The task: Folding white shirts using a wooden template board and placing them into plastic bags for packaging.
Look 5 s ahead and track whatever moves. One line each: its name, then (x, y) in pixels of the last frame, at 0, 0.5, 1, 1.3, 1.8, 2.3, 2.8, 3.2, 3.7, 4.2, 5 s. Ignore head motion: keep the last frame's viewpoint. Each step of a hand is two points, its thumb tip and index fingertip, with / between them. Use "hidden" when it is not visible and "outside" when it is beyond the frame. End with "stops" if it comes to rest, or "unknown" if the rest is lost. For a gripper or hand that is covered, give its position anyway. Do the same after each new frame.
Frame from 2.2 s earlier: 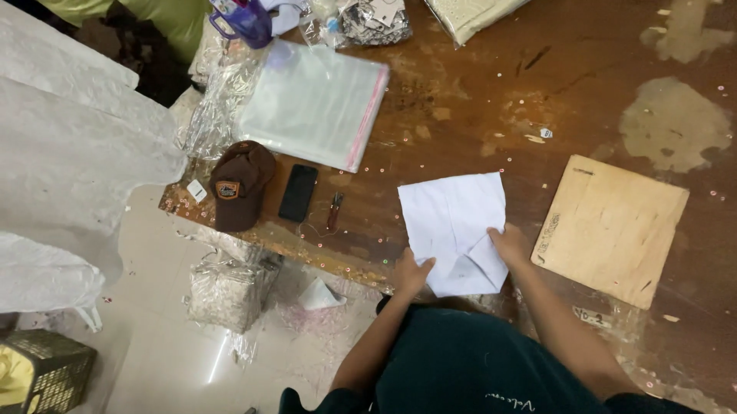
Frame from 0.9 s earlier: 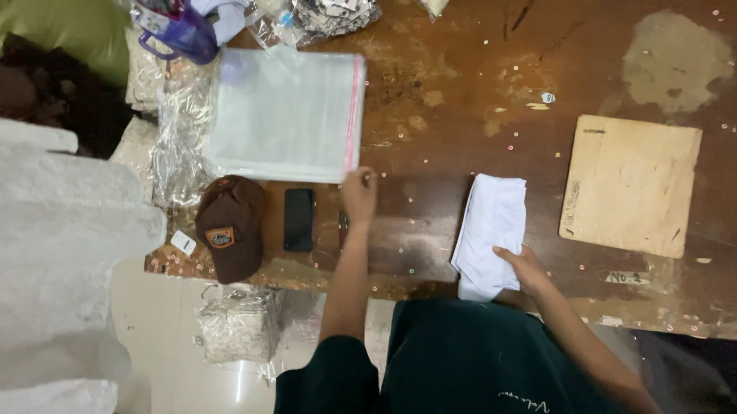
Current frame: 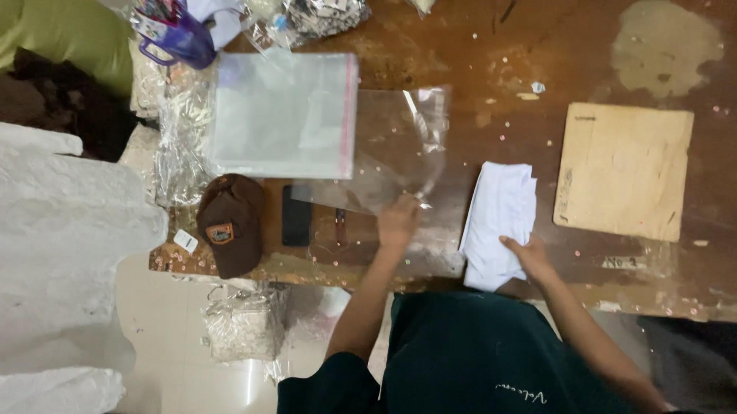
white collared shirt: (499, 223) (590, 250) (638, 266) (620, 268) (555, 238) (553, 196) (527, 208) (536, 226) (522, 228) (636, 241) (589, 257)
clear plastic bag: (374, 152) (440, 201) (449, 201) (457, 183) (490, 176) (503, 186) (493, 195) (481, 198) (477, 203) (529, 178) (500, 189)
left hand: (419, 206)/(415, 207) (482, 272)/(475, 248) (509, 229)/(504, 208) (498, 210)/(510, 201) (544, 265)/(555, 254) (579, 300)/(595, 289) (562, 301)/(574, 280) (489, 263)/(474, 242) (460, 250)/(431, 242) (575, 244)/(564, 214) (449, 257)/(439, 231)
right hand: (499, 235)/(509, 234) (555, 265)/(561, 267) (585, 288)/(590, 276) (563, 284)/(561, 270) (525, 264)/(526, 253) (490, 204)/(503, 201) (486, 219)/(497, 193) (471, 268)/(459, 248) (515, 247)/(533, 219) (505, 264)/(490, 243) (525, 278)/(532, 252)

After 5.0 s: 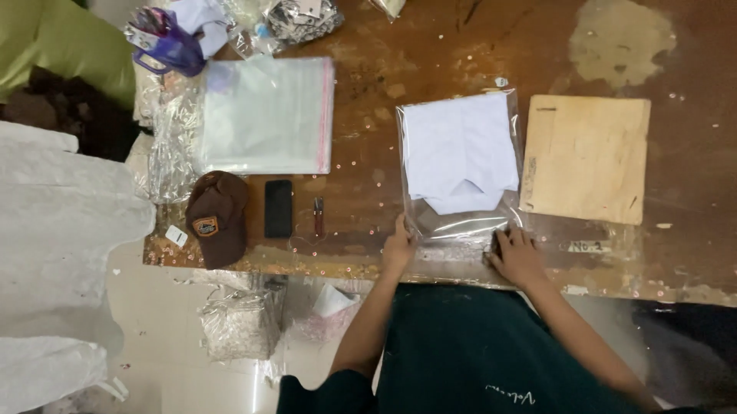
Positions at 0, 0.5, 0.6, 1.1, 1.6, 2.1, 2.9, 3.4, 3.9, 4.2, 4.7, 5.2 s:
white collared shirt: (461, 152) (461, 152) (461, 152) (461, 152) (461, 152) (461, 152) (461, 152) (461, 152) (450, 190) (453, 164) (448, 214) (455, 210)
clear plastic bag: (461, 170) (460, 173) (458, 174) (458, 172) (459, 173) (460, 176) (459, 182) (458, 182) (458, 179) (463, 156) (451, 212) (455, 210)
left hand: (413, 235)/(404, 212) (425, 243)/(424, 238) (426, 249)/(427, 240) (423, 233)/(427, 235) (401, 228)/(401, 224) (405, 251)/(413, 245) (408, 224)/(403, 227) (448, 241)/(437, 216) (417, 223)/(412, 226) (507, 215)/(504, 204) (452, 225)/(437, 207) (449, 223)/(444, 201)
right hand: (488, 255)/(495, 230) (441, 255)/(436, 247) (433, 255)/(435, 248) (438, 262)/(442, 257) (683, 256)/(688, 235) (519, 245)/(513, 238) (521, 224)/(529, 225) (480, 246)/(483, 218) (489, 243)/(510, 215) (460, 247)/(464, 234) (477, 229)/(471, 215) (452, 221)/(453, 200)

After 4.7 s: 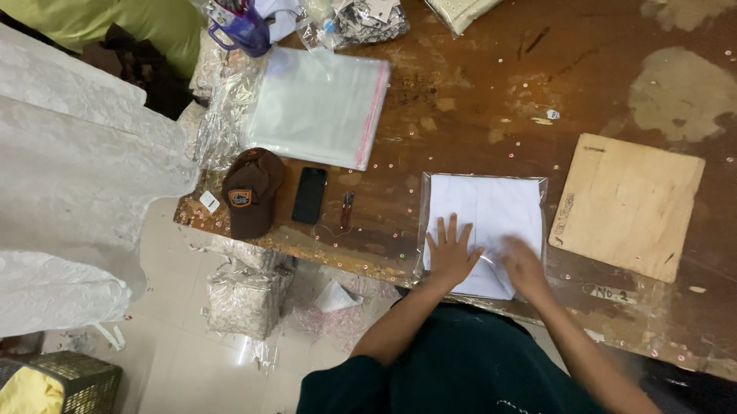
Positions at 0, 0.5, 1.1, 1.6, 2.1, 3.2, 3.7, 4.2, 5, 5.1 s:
white collared shirt: (483, 235) (485, 234) (485, 234) (485, 234) (477, 251) hidden hidden hidden hidden hidden
clear plastic bag: (481, 235) (485, 234) (485, 234) (485, 234) (477, 251) hidden hidden hidden hidden hidden
left hand: (482, 246)/(470, 226) (478, 244)/(477, 222) (480, 239)/(480, 219) (479, 247)/(478, 226) (455, 276)/(459, 253) (436, 279)/(440, 260) (422, 342)/(410, 329) outside outside outside
right hand: (505, 256)/(502, 241) (480, 244)/(485, 223) (483, 239)/(488, 221) (483, 240)/(490, 220) (474, 199)/(481, 195) (438, 278)/(437, 260) (427, 331)/(408, 324) outside outside outside

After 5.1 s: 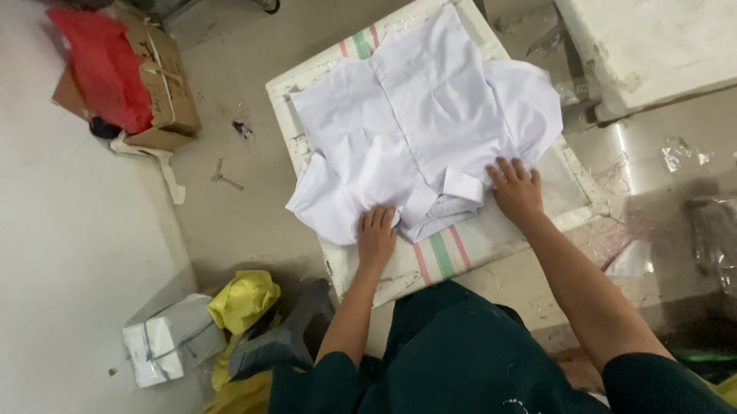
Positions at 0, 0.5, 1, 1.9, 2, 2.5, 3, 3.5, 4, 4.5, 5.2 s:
white collared shirt: (415, 129) (415, 126) (428, 117) (623, 301) (632, 331) outside outside outside outside outside outside
left hand: (392, 231)/(393, 209) (377, 220)/(379, 210) (361, 189)/(367, 176) (711, 320)/(730, 326) outside outside outside outside outside outside outside
right hand: (497, 192)/(490, 170) (494, 182)/(492, 166) (511, 165)/(511, 161) outside/(628, 399) outside outside outside outside outside outside outside

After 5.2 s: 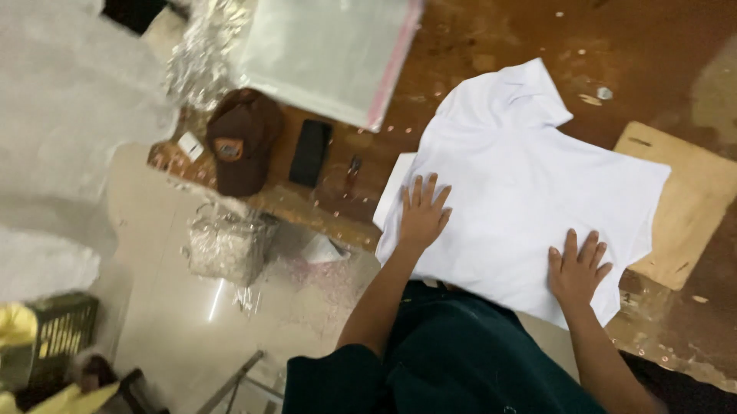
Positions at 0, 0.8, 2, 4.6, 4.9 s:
white collared shirt: (521, 201) (548, 206) stops
wooden template board: (679, 207) (679, 207) (679, 207) (501, 180) (459, 193)
left hand: (449, 210)/(448, 190) (469, 182)/(469, 156) (472, 178)/(468, 153) (388, 212)/(386, 204) (388, 219)/(382, 204)
right hand: (556, 250)/(573, 232) (577, 227)/(604, 215) (726, 217)/outside (604, 164)/(603, 177) (550, 155)/(556, 157)

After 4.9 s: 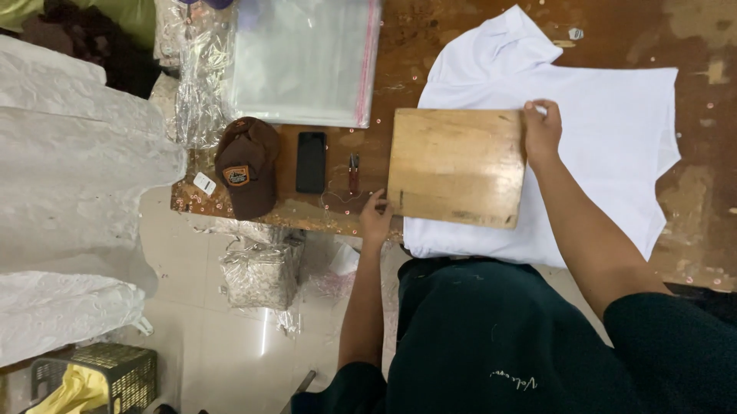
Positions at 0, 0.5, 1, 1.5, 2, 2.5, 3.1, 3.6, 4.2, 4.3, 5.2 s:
white collared shirt: (553, 155) (553, 155) (553, 155) (545, 163) (551, 170) (563, 144) (560, 130) (554, 127) (539, 167) (538, 167) (541, 180)
wooden template board: (457, 167) (453, 167) (445, 158) stops
left hand: (393, 205)/(384, 193) (389, 200)/(384, 188) (396, 227)/(395, 236) (441, 255)/(438, 246) (448, 255)/(445, 257) (445, 184)/(449, 168) (466, 186)/(470, 182) (482, 35)/(456, 23) (450, 137)/(443, 144) (450, 148)/(440, 158) (482, 137)/(470, 117)
right hand: (531, 106)/(538, 106) (488, 229)/(488, 211) (599, 257)/(613, 245) (613, 255)/(600, 255) (609, 268)/(611, 256) (603, 226)/(615, 215) (645, 201)/(667, 197) (616, 75)/(633, 52) (634, 174)/(635, 163) (635, 179)/(638, 168) (626, 159)/(648, 139)

